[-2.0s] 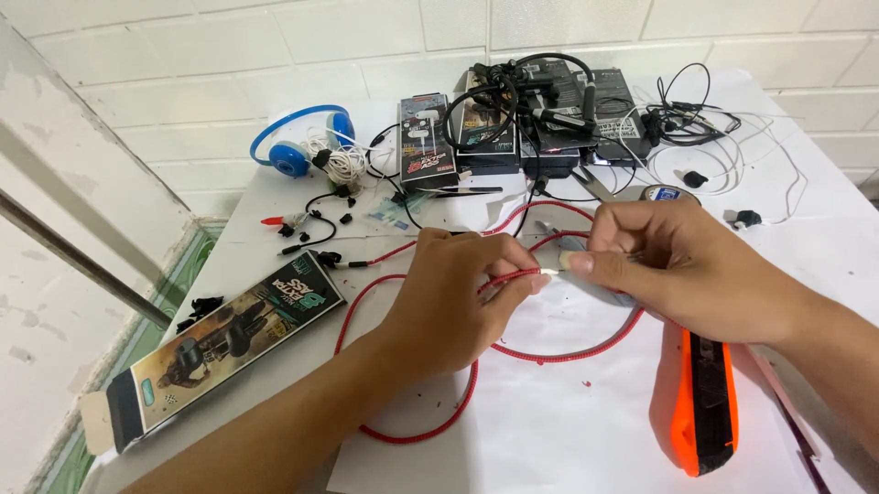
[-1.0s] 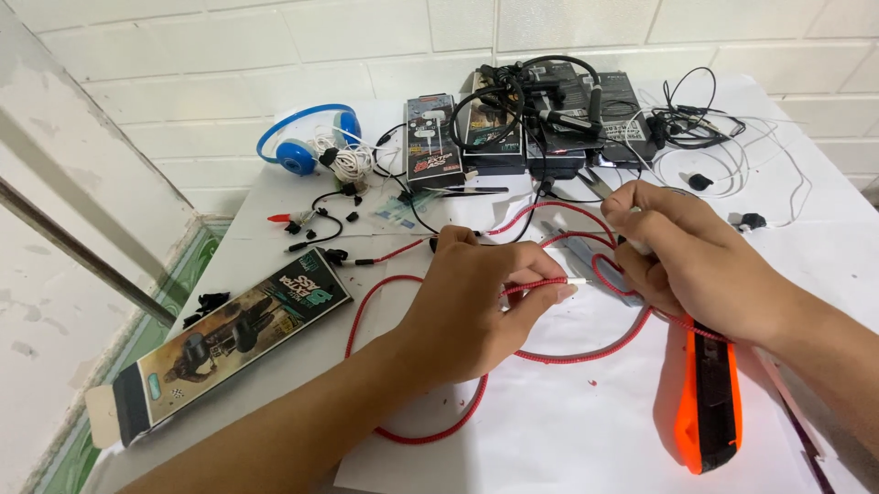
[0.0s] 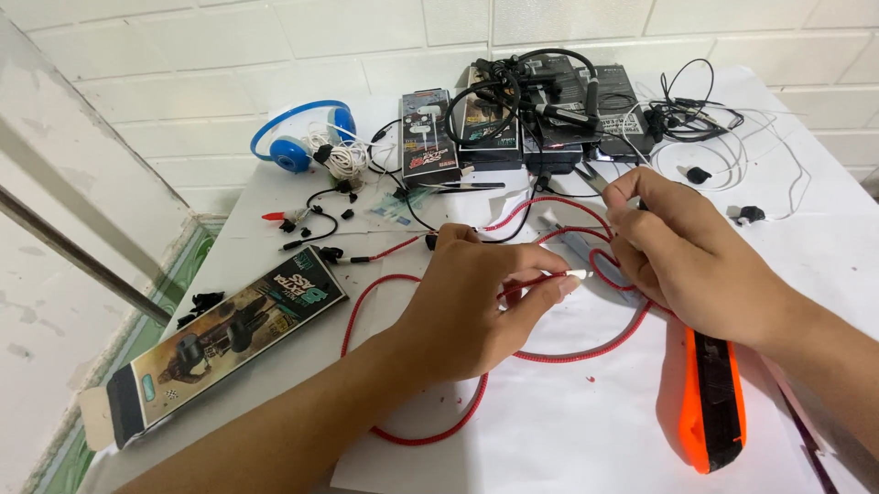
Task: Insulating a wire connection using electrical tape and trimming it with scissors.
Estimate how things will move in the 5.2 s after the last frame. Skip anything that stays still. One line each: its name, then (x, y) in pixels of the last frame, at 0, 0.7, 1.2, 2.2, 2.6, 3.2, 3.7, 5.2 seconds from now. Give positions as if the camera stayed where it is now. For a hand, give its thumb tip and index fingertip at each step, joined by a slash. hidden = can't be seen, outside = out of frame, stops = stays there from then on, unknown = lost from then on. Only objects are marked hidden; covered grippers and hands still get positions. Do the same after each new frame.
red braided cable: (519, 354) (518, 355) (508, 353) (492, 336) (496, 345) (500, 347) (498, 343) (508, 335)
light blue craft knife: (588, 254) (588, 254) (588, 254) (588, 254) (575, 256) (555, 250) (555, 246) (576, 231)
left hand: (572, 285)/(567, 289) (569, 284)/(566, 294) (555, 272)/(548, 287) (509, 207)/(512, 222) (539, 233)/(544, 234) (526, 242)/(534, 265) (524, 238)/(534, 248) (543, 217)/(555, 223)
right hand: (624, 214)/(623, 231) (612, 219)/(629, 205) (574, 283)/(602, 261) (630, 223)/(595, 187) (565, 273)/(550, 238) (576, 248)/(586, 293) (571, 249)/(589, 298) (569, 247)/(581, 275)

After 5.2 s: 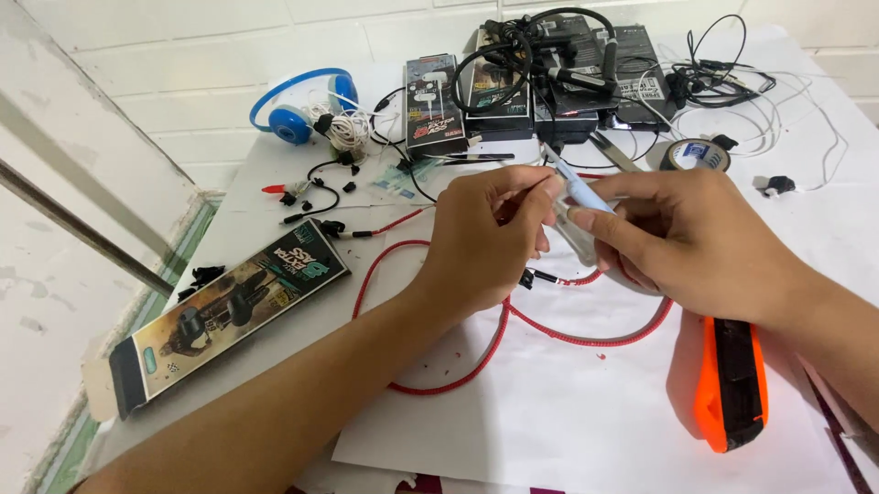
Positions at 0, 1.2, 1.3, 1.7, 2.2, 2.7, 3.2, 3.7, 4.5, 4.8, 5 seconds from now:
red braided cable: (515, 310) (511, 310) (513, 310) (514, 310) (512, 308) (512, 308) (511, 308) (513, 307) (505, 302) stops
left hand: (555, 186)/(567, 192) (533, 190)/(557, 195) (539, 193)/(560, 183) (536, 196)/(505, 122) (547, 190)/(559, 198) (541, 190)/(555, 205) (539, 192)/(548, 184) (531, 196)/(544, 187) (525, 178)/(534, 167) (523, 159)/(538, 177) (521, 163)/(535, 178)
right hand: (581, 218)/(593, 247) (587, 220)/(575, 186) (590, 215)/(583, 184) (581, 229)/(566, 194) (592, 206)/(575, 186) (588, 207)/(576, 183) (595, 197)/(587, 178) (593, 204)/(584, 180) (596, 200)/(587, 172) (595, 202)/(578, 179) (591, 204)/(572, 181)

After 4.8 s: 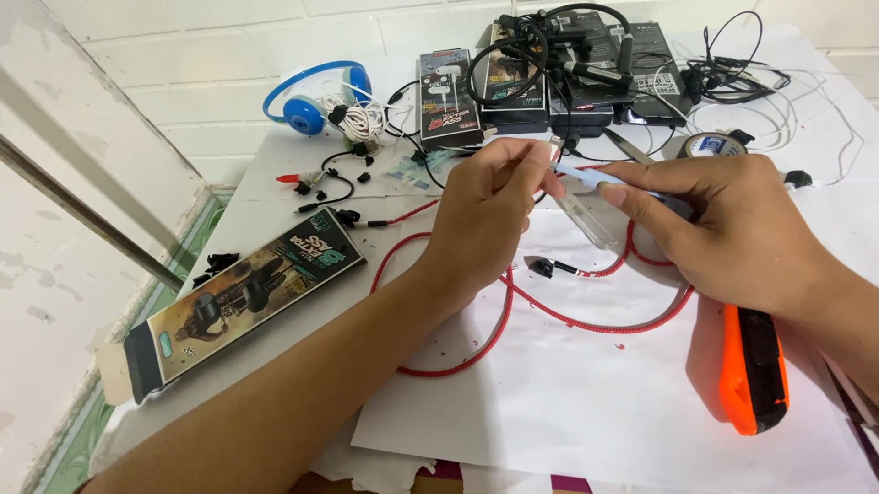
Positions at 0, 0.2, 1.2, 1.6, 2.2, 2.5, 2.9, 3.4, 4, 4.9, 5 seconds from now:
light blue craft knife: (624, 189) (622, 190) (621, 193) (617, 201) (622, 194) (618, 205) (620, 207) (626, 193) (627, 196) (637, 184) (649, 175)
left hand: (546, 150)/(560, 169) (544, 154)/(556, 171) (546, 156)/(552, 206) (541, 171)/(563, 183) (549, 155)/(553, 184) (548, 169)/(551, 169) (555, 171)/(562, 178) (561, 163)/(526, 227) (549, 181)/(554, 187) (539, 174)/(552, 178) (538, 173)/(551, 179)
right hand: (617, 195)/(600, 172) (613, 197)/(593, 174) (614, 200)/(593, 174) (613, 206)/(592, 184) (614, 198)/(597, 175) (610, 213)/(588, 191) (606, 208)/(606, 229) (614, 196)/(613, 216) (615, 197)/(605, 207) (622, 186)/(614, 185) (636, 169)/(626, 178)

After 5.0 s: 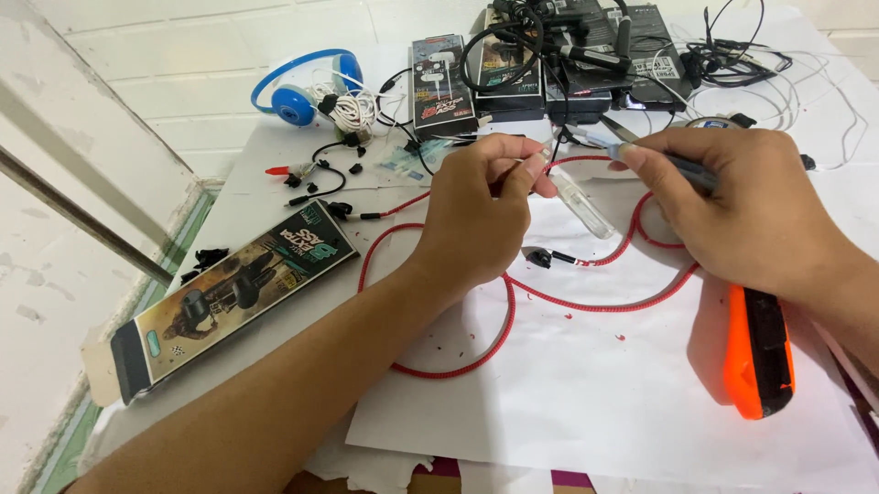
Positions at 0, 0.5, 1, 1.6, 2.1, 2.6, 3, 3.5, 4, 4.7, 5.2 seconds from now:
light blue craft knife: (648, 159) (639, 166) (634, 176) (637, 169) (630, 182) (634, 178) (629, 184) stops
left hand: (534, 160)/(548, 165) (540, 162)/(553, 166) (541, 164)/(555, 166) (539, 162)/(550, 164) (538, 168)/(559, 163) (540, 170)/(560, 166) (538, 170)/(558, 166) (537, 170)/(555, 167) (538, 165)/(551, 163) (560, 181)/(581, 200) (564, 188)/(582, 194)
right hand: (635, 153)/(624, 164) (629, 166)/(623, 172) (620, 177)/(611, 182) (624, 166)/(616, 182) (624, 176)/(604, 200) (619, 177)/(610, 192) (619, 183)/(602, 193) (619, 183)/(603, 198) (618, 183)/(603, 192) (612, 186)/(605, 219) (616, 183)/(598, 193)

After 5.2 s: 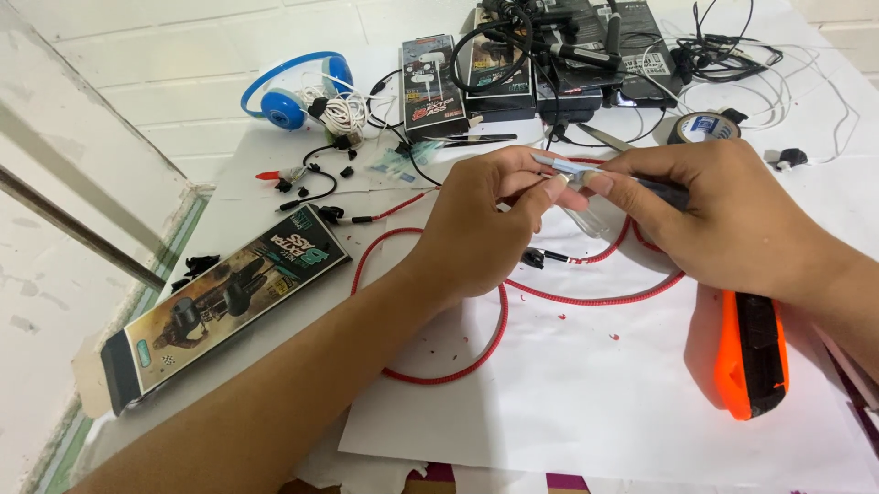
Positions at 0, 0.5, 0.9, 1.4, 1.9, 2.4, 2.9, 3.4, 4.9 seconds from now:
left hand: (553, 187)/(572, 193) (545, 173)/(561, 174) (555, 188)/(584, 205) (559, 165)/(517, 226) (560, 166)/(556, 202) (580, 187)/(562, 191) (572, 177)/(563, 193) (570, 173)/(560, 189) (544, 177)/(546, 132)
right hand: (605, 181)/(588, 192) (602, 183)/(587, 188) (603, 186)/(584, 204) (599, 185)/(583, 205) (600, 187)/(578, 201) (601, 188)/(582, 211) (596, 191)/(569, 174) (599, 188)/(591, 176) (597, 187)/(578, 169)

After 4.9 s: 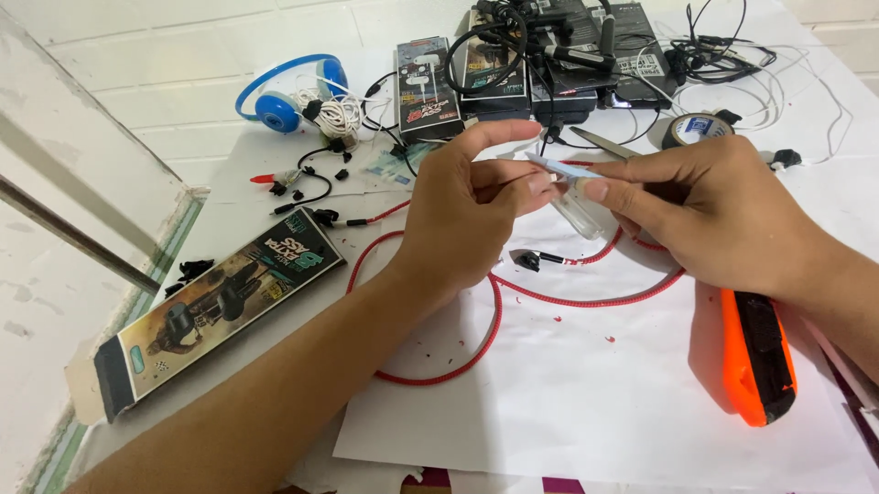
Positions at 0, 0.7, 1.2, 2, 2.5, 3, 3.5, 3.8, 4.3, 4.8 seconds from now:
red braided cable: (504, 283) (505, 283) (506, 284) (528, 302) (525, 295) stops
light blue craft knife: (604, 181) (600, 189) (602, 188) (616, 181) (632, 160) (623, 163) (612, 182) (616, 179) (615, 181) (617, 172)
left hand: (539, 179)/(541, 134) (522, 176)/(527, 125) (514, 170)/(520, 124) (556, 202)/(554, 86) (595, 205)/(519, 72) (566, 185)/(558, 198) (556, 178)/(563, 197) (554, 178)/(564, 199) (552, 181)/(560, 201) (548, 173)/(550, 209)
right hand: (593, 189)/(574, 171) (588, 199)/(582, 219) (590, 197)/(595, 227) (586, 196)/(605, 230) (595, 175)/(612, 200) (597, 177)/(596, 203) (594, 187)/(579, 219) (597, 196)/(573, 161) stops

